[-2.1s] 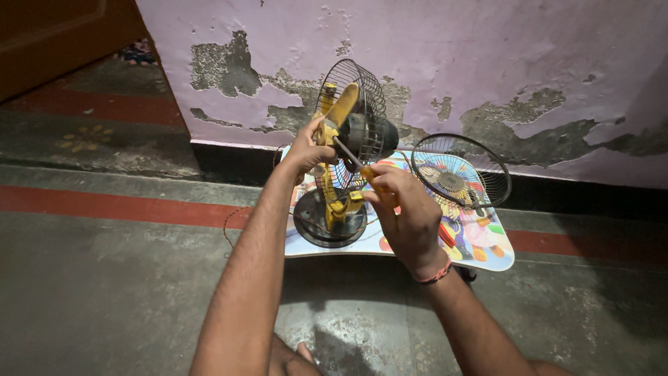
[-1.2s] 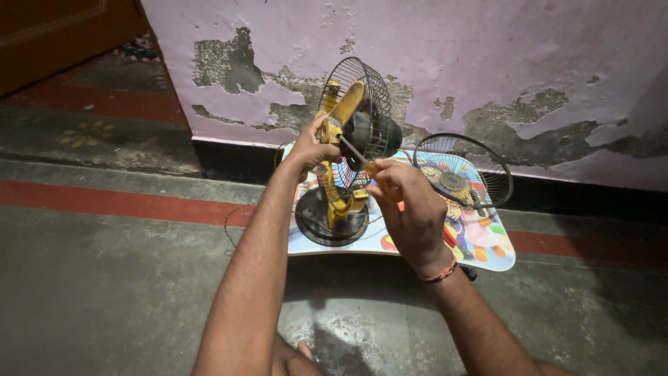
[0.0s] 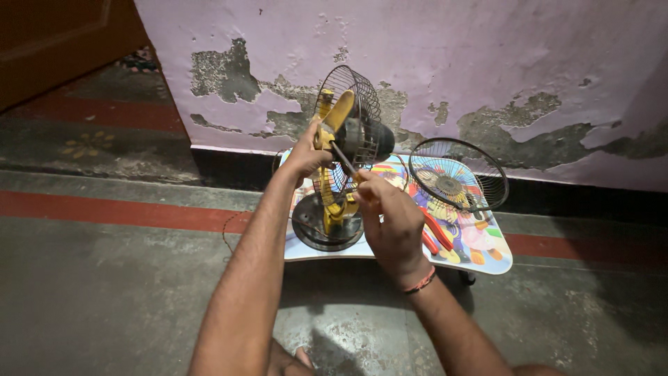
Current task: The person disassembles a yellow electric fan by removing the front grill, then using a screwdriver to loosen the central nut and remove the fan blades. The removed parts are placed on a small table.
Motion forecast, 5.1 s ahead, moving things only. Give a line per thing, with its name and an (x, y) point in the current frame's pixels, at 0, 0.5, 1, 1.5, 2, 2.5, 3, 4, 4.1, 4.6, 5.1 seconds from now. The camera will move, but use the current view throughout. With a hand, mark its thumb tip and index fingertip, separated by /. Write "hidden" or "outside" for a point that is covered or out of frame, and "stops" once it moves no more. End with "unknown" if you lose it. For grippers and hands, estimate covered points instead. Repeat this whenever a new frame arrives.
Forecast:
orange-handled screwdriver: (356, 173) (354, 171) (355, 170) (357, 176) (354, 172) (400, 201) (416, 187) (453, 156) (453, 150) (437, 120) (434, 64)
yellow three-blade fan propeller: (325, 138) (326, 140) (326, 136) (324, 137) (323, 138) (324, 137) (325, 133) (328, 133) (335, 135) (342, 131) (341, 125)
left hand: (330, 158)/(326, 120) (328, 160)/(326, 121) (329, 157)/(325, 119) (329, 158)/(328, 122) (328, 159)/(325, 124) (331, 162)/(322, 116) (334, 151)/(329, 121) (326, 147)/(316, 122) (327, 151)/(323, 119) (363, 159)/(360, 142) (352, 130)/(350, 106)
right hand: (358, 190)/(367, 183) (360, 199)/(361, 193) (353, 198)/(359, 192) (360, 196)/(361, 185) (373, 207)/(363, 203) (416, 214)/(415, 213) (354, 139)/(388, 90) (462, 126)/(479, 117) (466, 119)/(486, 119) (450, 69)/(466, 69) outside

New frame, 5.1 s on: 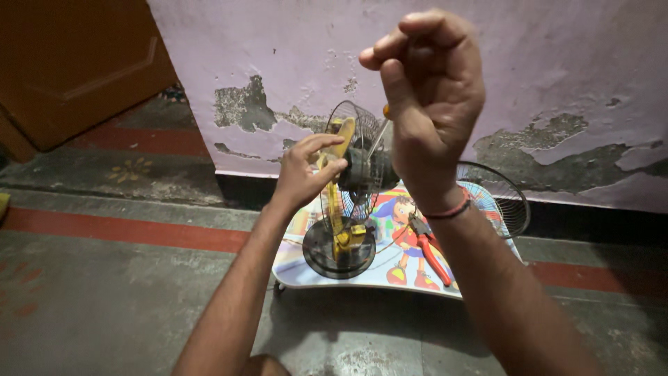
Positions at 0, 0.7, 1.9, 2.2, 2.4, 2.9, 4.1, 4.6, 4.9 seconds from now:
orange-handled screwdriver: (386, 115) (376, 69) (376, 137) (379, 138) (380, 140) (374, 153) (373, 163) (372, 166) (373, 161)
left hand: (344, 164)/(343, 141) (343, 172)/(340, 131) (338, 189)/(337, 135) (339, 189)/(337, 134) (338, 189)/(336, 135) (338, 189)/(336, 135) stops
right hand: (390, 52)/(413, 22) (350, 88)/(400, 13) (361, 140)/(392, 108) (367, 146)/(391, 112) (365, 148)/(394, 115) (360, 158)/(388, 138) (360, 167)/(392, 150) (359, 170)/(387, 153) (358, 166)/(383, 147)

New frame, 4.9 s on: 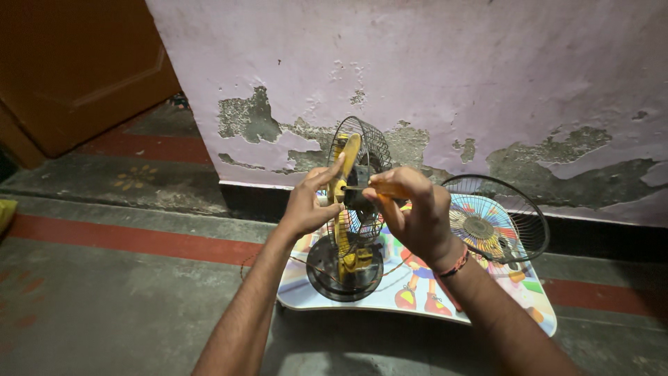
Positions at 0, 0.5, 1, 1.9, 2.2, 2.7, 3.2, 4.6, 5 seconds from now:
orange-handled screwdriver: (382, 189) (362, 171) (400, 190) (383, 203) (384, 200) (374, 200) (383, 198) (380, 200) (373, 203)
right hand: (365, 194)/(394, 175) (360, 184)/(353, 161) (393, 197)/(419, 180) (375, 209)/(392, 197) (374, 203)/(395, 189) (369, 204)/(383, 191) (376, 204)/(393, 199) (379, 209)/(386, 182) (391, 215)/(381, 195)

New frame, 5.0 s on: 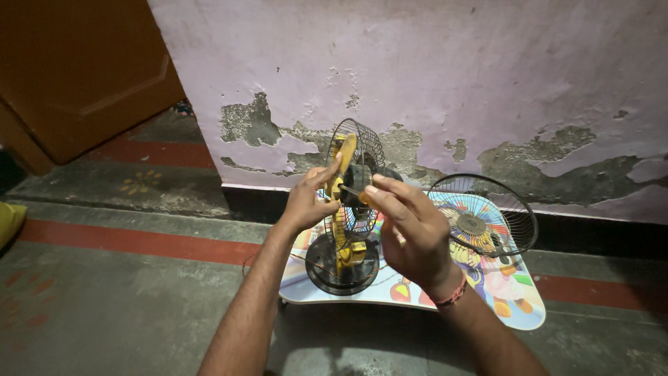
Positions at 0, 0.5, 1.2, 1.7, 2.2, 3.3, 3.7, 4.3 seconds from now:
orange-handled screwdriver: (364, 196) (366, 193) (373, 184) (424, 166) hidden hidden hidden hidden
yellow three-blade fan propeller: (335, 186) (335, 185) (335, 186) (335, 179) (336, 179) (284, 190) (292, 213) (295, 249)
yellow and black table fan body: (353, 220) (353, 220) (353, 220) (353, 220) (355, 219) (366, 202) (355, 212) (351, 212)
left hand: (336, 206)/(341, 156) (337, 206)/(341, 155) (336, 209)/(341, 156) (340, 198)/(331, 150) (342, 193)/(336, 167) (292, 200)/(287, 157) (297, 220)/(293, 177) (300, 260)/(296, 212)
right hand: (382, 207)/(371, 188) (373, 201)/(369, 179) (374, 183)/(379, 150) (407, 170)/(410, 131) (383, 205)/(385, 170) (392, 202)/(402, 181) (371, 205)/(388, 178) (376, 200)/(385, 167)

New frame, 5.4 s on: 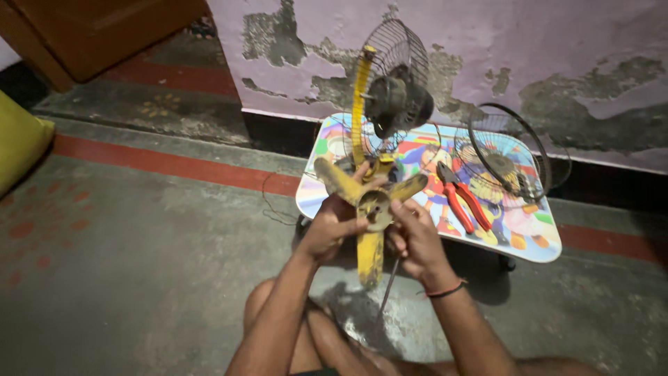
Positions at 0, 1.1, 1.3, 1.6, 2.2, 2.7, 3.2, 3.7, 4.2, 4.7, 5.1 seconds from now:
orange-handled screwdriver: (395, 272) (434, 274) (429, 275) (426, 277) (423, 279) (423, 282) (417, 286) (409, 303) (419, 276) stops
yellow three-blade fan propeller: (375, 210) (419, 225) (414, 227) (411, 230) (407, 231) (407, 234) (408, 227) (414, 231) (425, 227) stops
left hand: (368, 223)/(366, 170) (411, 235)/(405, 220) (406, 235)/(401, 223) (401, 235)/(396, 225) (397, 235)/(393, 225) (395, 236)/(389, 226) (402, 226)/(395, 218) (419, 226)/(408, 216) (424, 228)/(420, 216) stops
right hand: (399, 203)/(396, 211) (441, 229)/(444, 223) (436, 233)/(439, 225) (433, 236)/(433, 230) (428, 237)/(429, 232) (427, 237)/(428, 231) (429, 224)/(425, 230) (429, 228)/(418, 232) (439, 230)/(425, 228) (439, 232)/(428, 237) (439, 231)/(428, 235)

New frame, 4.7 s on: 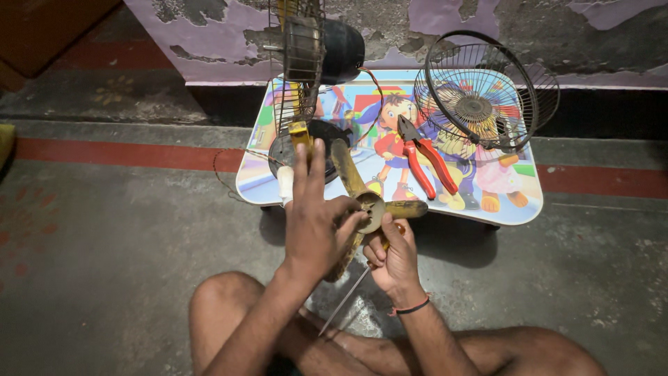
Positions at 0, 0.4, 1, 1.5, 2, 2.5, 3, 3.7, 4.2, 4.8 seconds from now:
orange-handled screwdriver: (368, 269) (368, 270) (368, 270) (368, 270) (395, 259) (455, 216) (483, 261) hidden hidden (573, 93)
yellow three-blade fan propeller: (367, 211) (368, 211) (368, 212) (367, 213) (380, 207) (410, 209) (418, 217) (506, 145) (512, 87) (484, 84)
left hand: (363, 218)/(355, 206) (357, 217)/(354, 208) (358, 217)/(351, 213) (357, 219)/(349, 215) (358, 217)/(351, 206) (372, 230)/(370, 222) (359, 228)/(358, 222) (441, 177)/(439, 171) (473, 89)/(475, 92) (462, 85)/(464, 81)
right hand: (392, 215)/(381, 222) (391, 215)/(380, 220) (391, 215)/(379, 221) (390, 215)/(378, 222) (405, 209)/(402, 217) (430, 205)/(431, 211) (430, 212)/(433, 203) (496, 179)/(497, 179) (515, 126)/(513, 117) (487, 109)/(487, 107)

